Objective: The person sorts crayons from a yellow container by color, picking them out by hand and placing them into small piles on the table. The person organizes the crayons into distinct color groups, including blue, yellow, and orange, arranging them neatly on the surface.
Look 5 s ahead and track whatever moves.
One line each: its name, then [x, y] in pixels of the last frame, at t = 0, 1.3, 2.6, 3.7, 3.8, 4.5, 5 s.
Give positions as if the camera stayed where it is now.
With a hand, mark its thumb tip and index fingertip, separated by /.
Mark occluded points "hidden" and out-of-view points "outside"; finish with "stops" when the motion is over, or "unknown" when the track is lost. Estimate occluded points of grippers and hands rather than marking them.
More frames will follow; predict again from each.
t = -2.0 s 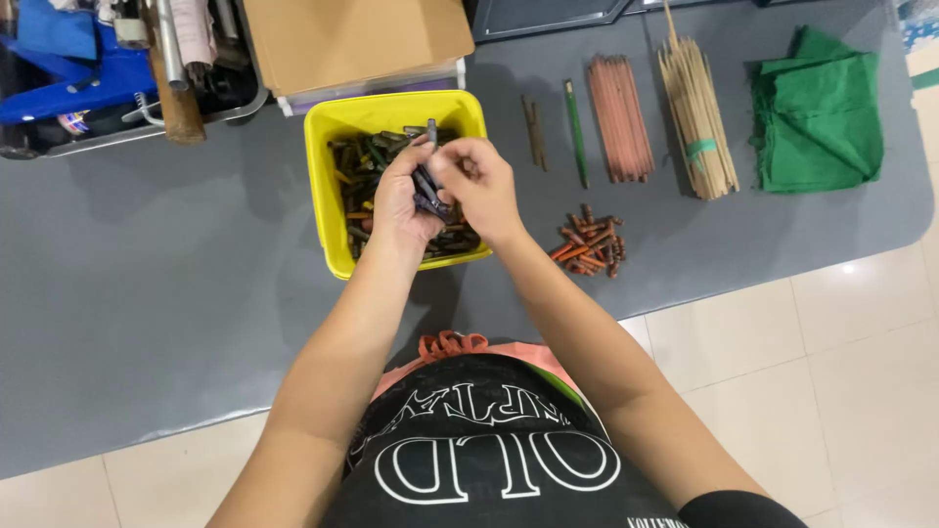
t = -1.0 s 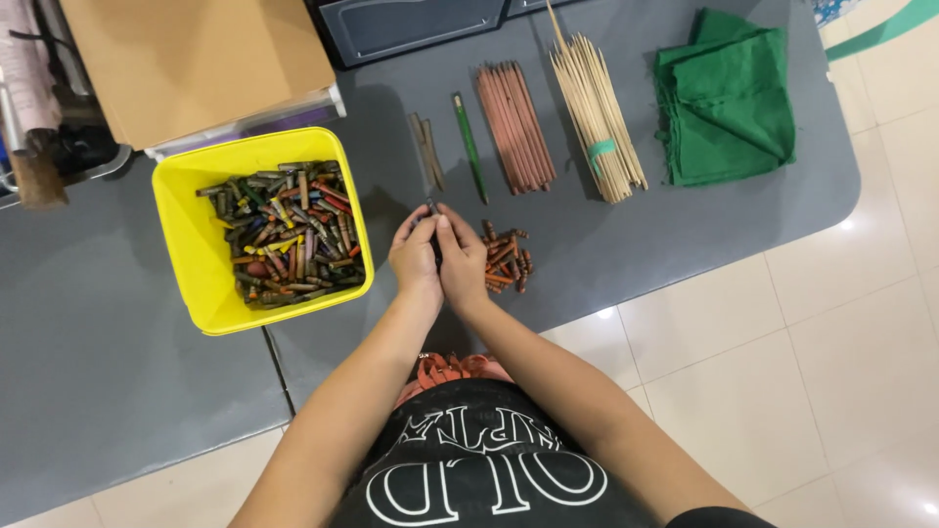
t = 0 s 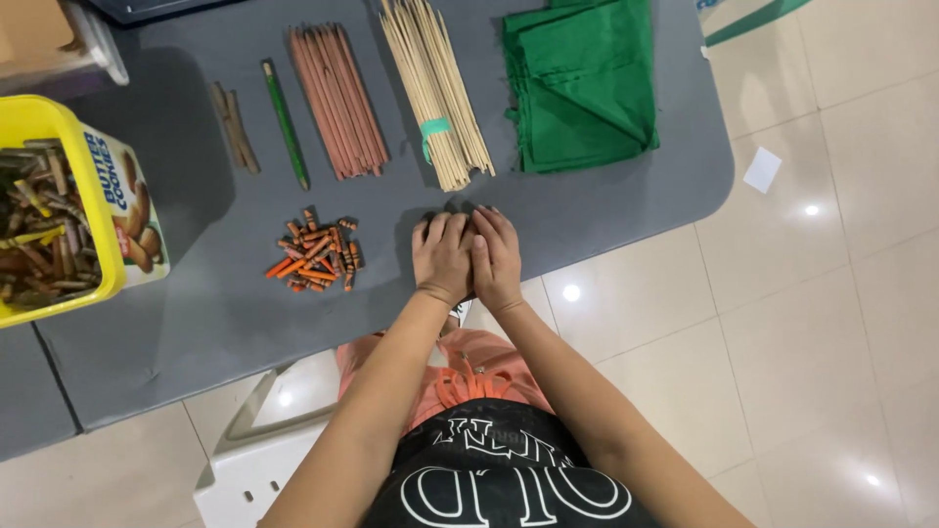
yellow plastic crayon container: [44, 210] [44, 210] [44, 210] [44, 210] [70, 184] [166, 167] [219, 174]
bunch of dark blue crayons: [469, 242] [449, 251] [492, 215] stops
left hand: [479, 242]/[475, 224] [450, 268]/[451, 206] [448, 274]/[451, 218] [62, 149]/[50, 120] [96, 161]/[98, 144] [70, 137]/[149, 129] [133, 214]/[175, 188]
right hand: [478, 236]/[477, 214] [512, 227]/[494, 212] [531, 233]/[515, 217] [219, 118]/[217, 101] [180, 112]/[178, 91] [178, 126]/[187, 110] [164, 141]/[144, 131]

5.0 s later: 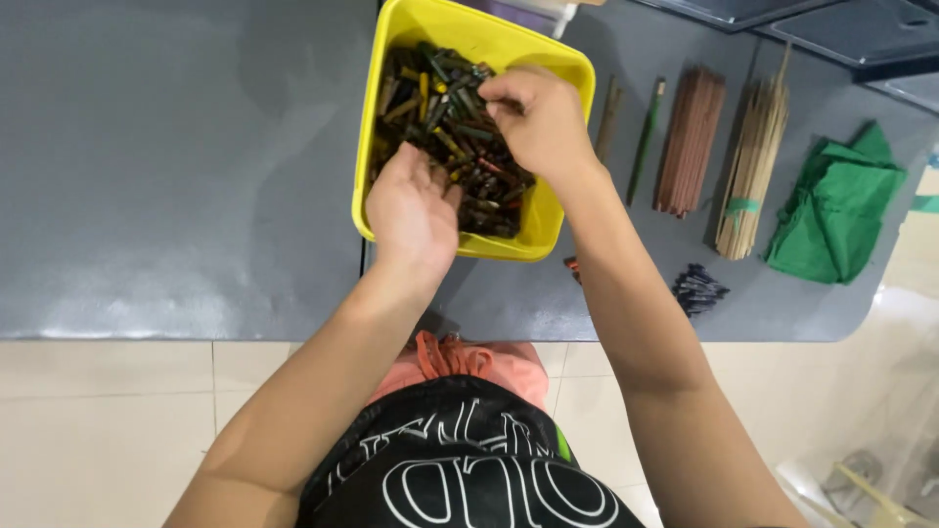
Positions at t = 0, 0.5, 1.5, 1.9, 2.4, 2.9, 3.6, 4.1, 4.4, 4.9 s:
small bunch of dark blue crayons: hidden hidden [438, 184] [451, 177] [429, 189] [423, 184] [462, 185] [435, 184] [446, 194] [473, 160]
left hand: [406, 147]/[426, 135] [388, 164]/[406, 146] [410, 155]/[437, 149] [418, 143]/[461, 136] [412, 150]/[423, 143] [405, 147]/[413, 145] [431, 145]/[461, 149] [430, 140]/[439, 144] [455, 138]/[443, 155] [504, 137]/[485, 126]
right hand: [491, 107]/[486, 90] [430, 127]/[434, 127] [484, 113]/[484, 102] [538, 144]/[524, 135] [534, 165]/[541, 165] [523, 128]/[516, 113] [491, 170]/[494, 163] [554, 191]/[531, 189] [528, 250]/[511, 250] [526, 200]/[507, 193]

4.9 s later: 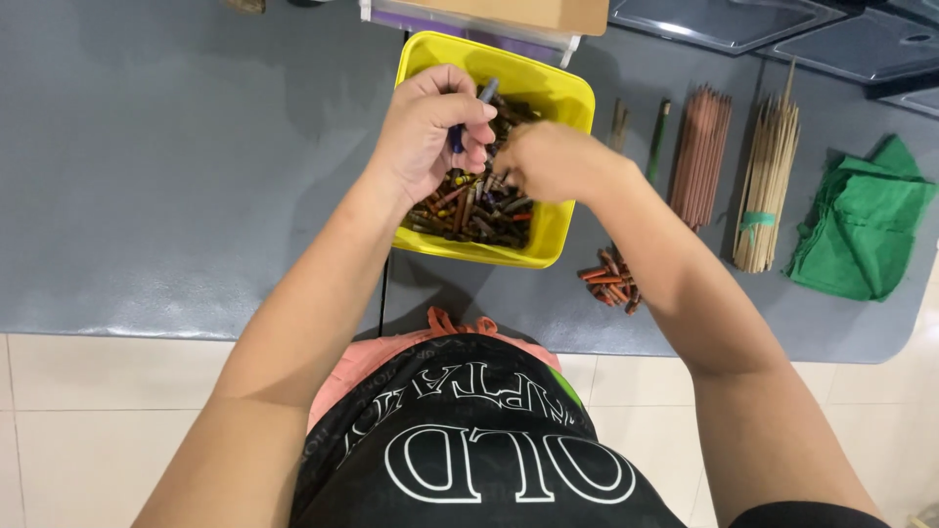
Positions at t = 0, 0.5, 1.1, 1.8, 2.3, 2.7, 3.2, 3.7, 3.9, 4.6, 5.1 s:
small bunch of dark blue crayons: [459, 132] [453, 126] [444, 109] [433, 99] [465, 150] [477, 181] hidden hidden hidden hidden [451, 139]
left hand: [485, 109]/[469, 100] [466, 97]/[484, 87] [430, 53]/[467, 71] [409, 45]/[449, 50] [442, 84]/[492, 116] [456, 131]/[500, 148] [519, 251]/[533, 241] [512, 258]/[529, 246] [511, 259]/[530, 245] [515, 257]/[532, 249] [441, 83]/[469, 93]
right hand: [517, 180]/[500, 175] [510, 186]/[498, 183] [452, 208]/[436, 206] [441, 214]/[439, 210] [526, 179]/[511, 156] [522, 154]/[512, 110] [455, 150]/[495, 96] [473, 203]/[442, 165] [503, 155]/[484, 133] [552, 97]/[547, 78] [543, 197]/[521, 208]

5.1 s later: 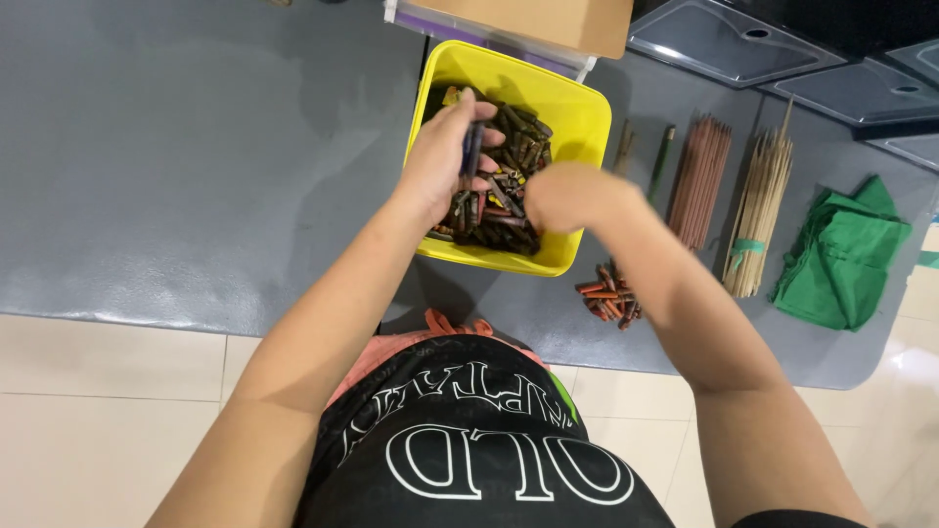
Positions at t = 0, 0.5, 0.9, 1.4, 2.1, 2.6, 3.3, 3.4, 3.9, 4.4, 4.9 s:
small bunch of dark blue crayons: [471, 151] [474, 142] [476, 144] [488, 175] [477, 159] [475, 156] [481, 171] [489, 176] [474, 156] [471, 151] [467, 151]
left hand: [469, 96]/[493, 108] [464, 86]/[495, 104] [468, 90]/[498, 112] [499, 122]/[518, 151] [489, 120]/[501, 126] [484, 116]/[497, 126] [482, 112]/[505, 137] [503, 135]/[520, 164] [487, 116]/[497, 122] [465, 96]/[490, 116] [467, 95]/[490, 115]
right hand: [552, 217]/[529, 224] [555, 216]/[550, 214] [527, 225]/[532, 228] [529, 163]/[534, 147] [544, 211]/[548, 212] [531, 219]/[535, 219] [542, 201]/[537, 189] [540, 186]/[526, 165] [528, 205]/[514, 197] [512, 178]/[502, 149] [511, 210]/[517, 203]

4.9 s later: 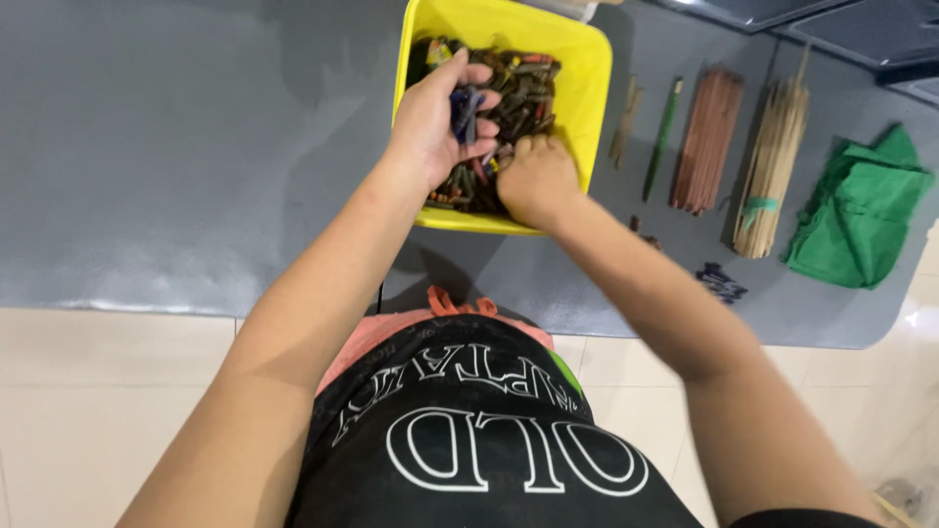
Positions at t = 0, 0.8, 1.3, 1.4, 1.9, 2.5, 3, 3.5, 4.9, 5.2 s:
small bunch of dark blue crayons: [465, 114] [467, 125] [468, 125] [469, 126] [514, 133] [751, 268] [768, 320] [742, 328] [749, 327] [825, 318]
handful of mixed-color crayons: hidden [524, 138] [535, 124] [532, 122] [548, 123] hidden hidden hidden hidden hidden
left hand: [461, 53]/[488, 74] [455, 72]/[484, 85] [454, 70]/[488, 89] [451, 70]/[486, 89] [491, 83]/[513, 99] [650, 220]/[653, 214] [673, 298]/[695, 295] [641, 308]/[682, 283] [648, 304]/[708, 283] [702, 306]/[759, 287]
right hand: [515, 178]/[521, 170] [513, 166]/[511, 137] [558, 77]/[517, 86] [563, 76]/[517, 83] [545, 141]/[544, 53] [646, 253]/[681, 221] [680, 331]/[707, 323] [687, 319]/[680, 298] [703, 332]/[683, 304] [749, 321]/[726, 286]

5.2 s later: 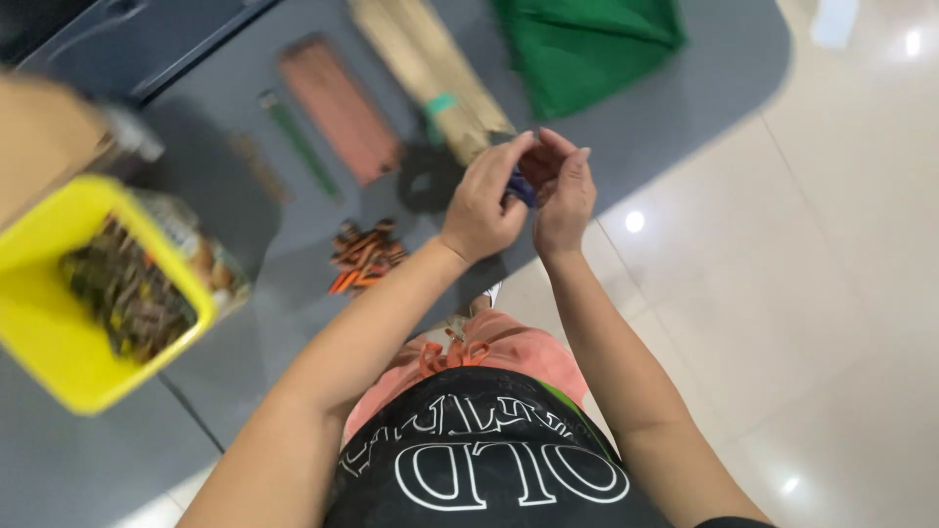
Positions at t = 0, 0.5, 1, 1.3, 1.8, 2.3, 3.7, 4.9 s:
bunch of yellow crayons: hidden hidden hidden hidden hidden hidden [81, 299] [101, 278]
yellow crayon: hidden hidden hidden hidden hidden hidden [181, 289] [72, 252]
left hand: [510, 194]/[526, 135] [130, 230]/[117, 205] [66, 282]/[99, 251] [21, 304]/[73, 260] outside [49, 274]/[58, 247] [12, 287]/[21, 261] [35, 273]/[48, 252]
right hand: [585, 153]/[544, 135] [269, 147]/[241, 157] [217, 236]/[226, 216] [164, 222]/[162, 208] [189, 264]/[176, 254] [146, 249]/[140, 243] [229, 291]/[231, 274] [93, 258]/[98, 238]

